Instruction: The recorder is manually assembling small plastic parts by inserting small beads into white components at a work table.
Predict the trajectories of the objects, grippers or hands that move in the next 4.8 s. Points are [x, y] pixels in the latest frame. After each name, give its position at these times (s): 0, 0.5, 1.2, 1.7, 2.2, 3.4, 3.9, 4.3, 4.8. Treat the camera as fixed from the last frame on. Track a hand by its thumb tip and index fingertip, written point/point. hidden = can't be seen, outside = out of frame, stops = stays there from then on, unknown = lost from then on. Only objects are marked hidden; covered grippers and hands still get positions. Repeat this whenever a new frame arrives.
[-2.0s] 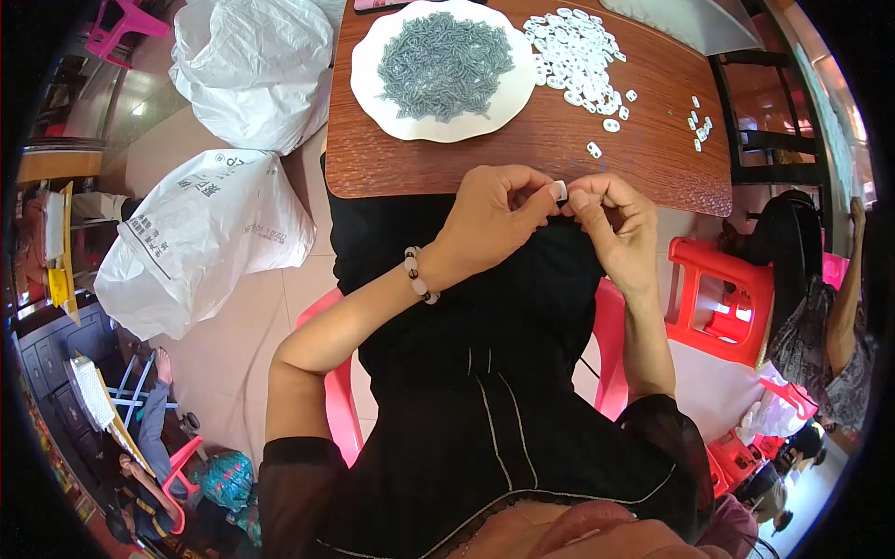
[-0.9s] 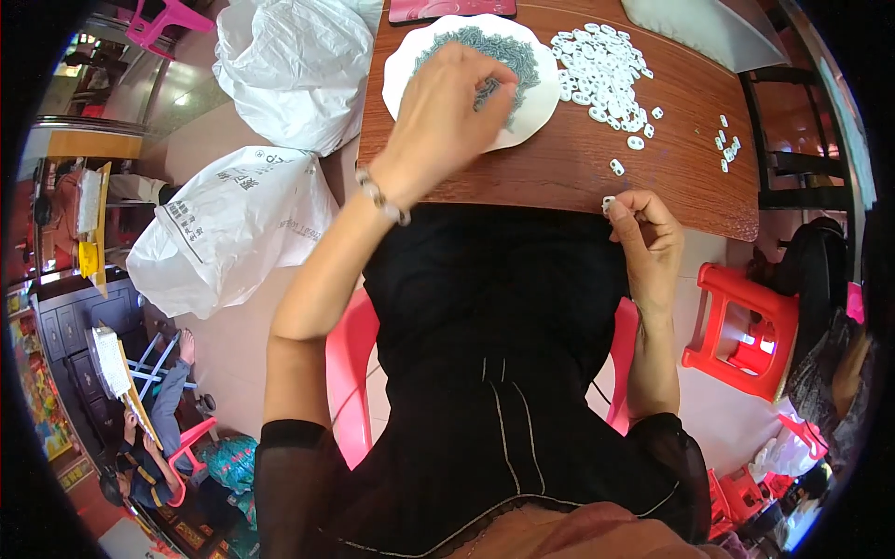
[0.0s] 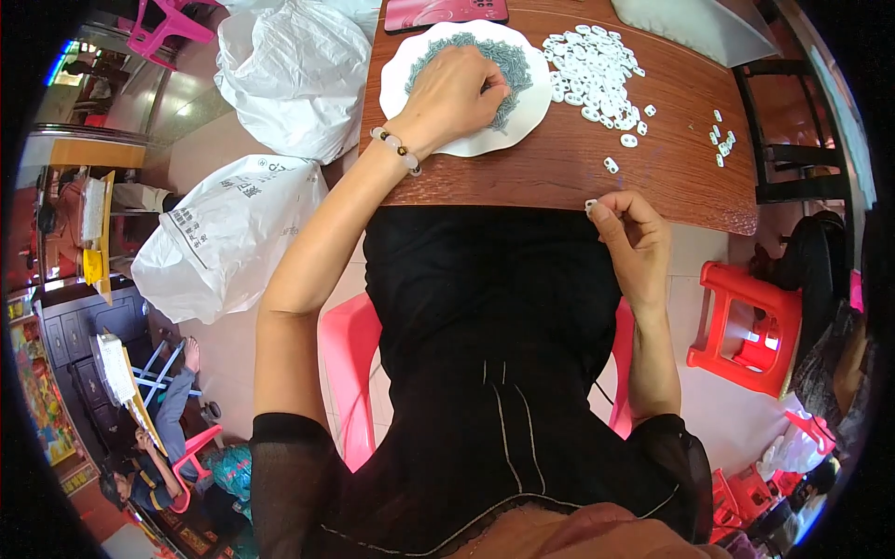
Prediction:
white oval plastic piece: [592, 207] [597, 201] [630, 186] [631, 190] [628, 191] [619, 189] stops
pinch of small gray pins: hidden [496, 67] [621, 187] [622, 192] [619, 193] hidden hidden hidden [612, 191]
left hand: [507, 91]/[495, 89] [491, 74]/[484, 77] [616, 182]/[615, 191] [618, 189]/[618, 195] [616, 189]/[617, 195] [608, 191]/[607, 195] stops
right hand: [595, 208]/[595, 211] [602, 204]/[599, 205] [640, 189]/[632, 190] [642, 194]/[633, 195] [639, 194]/[630, 195] [622, 196]/[621, 197] [623, 199]/[620, 200] [622, 196]/[618, 195] [631, 190]/[622, 189]

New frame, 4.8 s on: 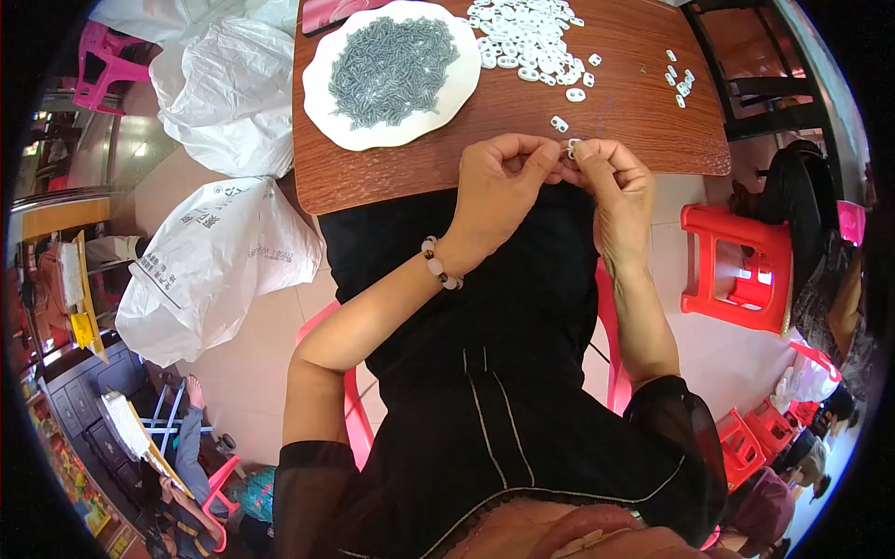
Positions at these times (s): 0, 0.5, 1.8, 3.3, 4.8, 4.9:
right hand: [584, 147]/[574, 147] [582, 149]/[575, 151] [572, 156]/[569, 157] [584, 149]/[572, 152] [570, 157]/[564, 143] [569, 157]/[566, 141]

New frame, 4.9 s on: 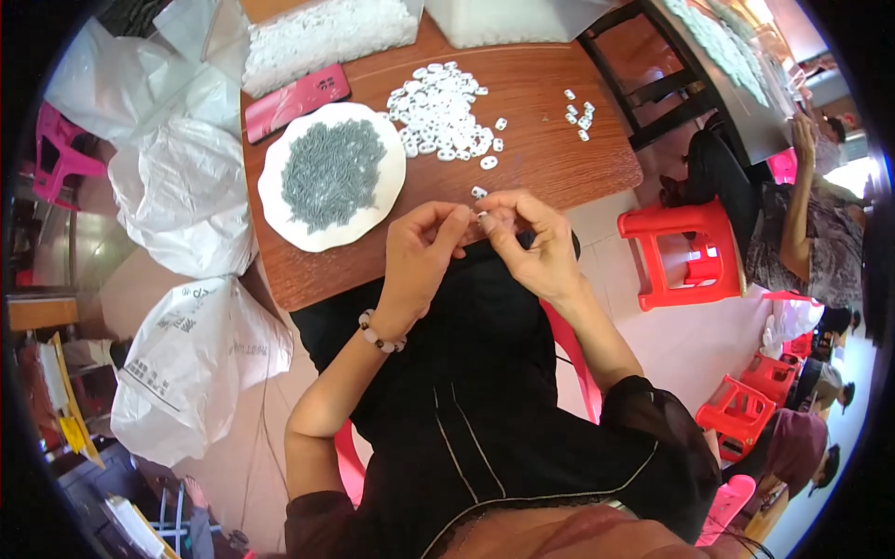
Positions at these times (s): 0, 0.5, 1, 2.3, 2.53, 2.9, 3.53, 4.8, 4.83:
pinch of small gray pins: [473, 214] [459, 218] [447, 221] hidden hidden hidden hidden [435, 240] [435, 239]
left hand: [466, 213]/[475, 218] [452, 220]/[457, 225] [439, 220]/[446, 226] [453, 233]/[461, 242] [449, 229]/[460, 241] [444, 236]/[456, 247] [439, 254]/[449, 264] [427, 244]/[433, 248] [428, 241]/[434, 245]
right hand: [490, 223]/[485, 211] [472, 231]/[469, 220] [473, 219]/[469, 209] [466, 241]/[467, 233] [464, 236]/[465, 230] [465, 239]/[470, 231] [458, 258]/[464, 243] [467, 157]/[470, 147] [467, 156]/[470, 147]

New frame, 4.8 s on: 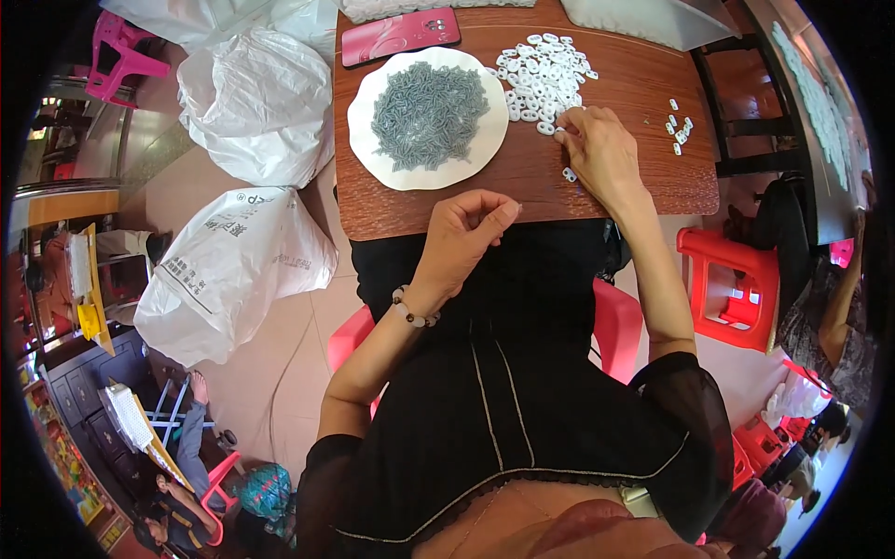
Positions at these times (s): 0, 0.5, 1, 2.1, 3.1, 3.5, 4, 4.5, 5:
white oval plastic piece: [561, 130] [566, 152] [571, 179] [568, 197] [570, 200] [569, 199] [566, 202] stops
pinch of small gray pins: [520, 207] [532, 196] [544, 190] [562, 196] [562, 199] [561, 198] [560, 202] [557, 199] [557, 195]
left hand: [514, 207]/[517, 211] [525, 198]/[528, 203] [537, 192]/[537, 196] [557, 204]/[553, 204] [555, 205]/[551, 205] stops
right hand: [565, 133]/[571, 126] [576, 146]/[578, 130] [571, 182]/[565, 180] [575, 199]/[577, 205] [575, 203]/[578, 205] [575, 203]/[578, 205] [572, 204]/[574, 208] [570, 203]/[572, 209] [565, 205]/[567, 211]

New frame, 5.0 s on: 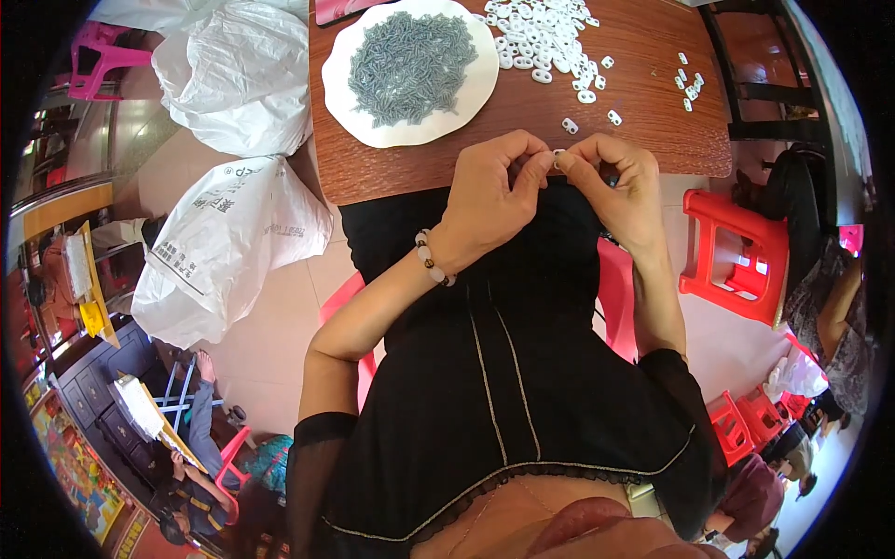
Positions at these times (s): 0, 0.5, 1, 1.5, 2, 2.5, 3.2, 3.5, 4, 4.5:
white oval plastic piece: [558, 158] [563, 147] [562, 144] [557, 149] [557, 149] [615, 130] [639, 134] stops
pinch of small gray pins: [555, 148] [555, 143] [552, 141] [550, 148] [550, 147] [605, 126] [629, 130] stops
left hand: [550, 158]/[547, 166] [549, 147]/[552, 159] [543, 138]/[550, 147] [545, 146]/[546, 156] [546, 145]/[547, 155] [562, 131]/[569, 127] [551, 96]/[556, 83] [581, 104]/[578, 92] [587, 102]/[584, 90] [592, 89]/[589, 89]
right hand: [565, 159]/[568, 166] [569, 149]/[567, 158] [568, 145]/[567, 153] [564, 149]/[566, 158] [567, 151]/[564, 157] [618, 131]/[616, 140] [644, 138]/[639, 145] [653, 145]/[647, 151] stops

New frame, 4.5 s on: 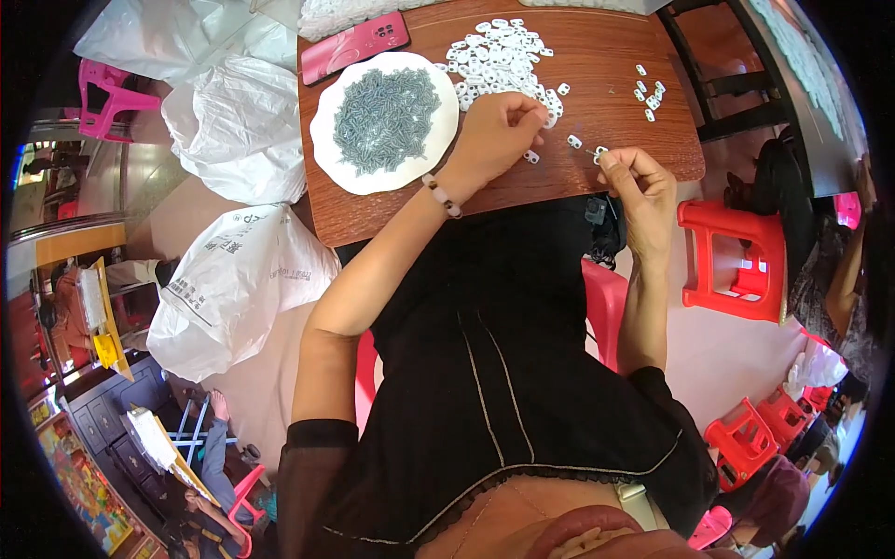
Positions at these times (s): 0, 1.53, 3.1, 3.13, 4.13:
white oval plastic piece: [600, 155] [554, 155] [564, 167] [564, 168] [573, 197]
white oval plastic piece: [548, 120] [545, 162] [546, 158] [546, 158] [567, 187]
pinch of small gray pins: [590, 152] [543, 153] hidden hidden hidden
left hand: [547, 118]/[547, 118] [549, 165]/[554, 192] [532, 157]/[542, 164] [532, 157]/[542, 164] [559, 186]/[559, 194]
right hand: [606, 157]/[601, 163] [558, 163]/[552, 163] [567, 168]/[570, 185] [568, 168]/[570, 185] [573, 198]/[548, 166]

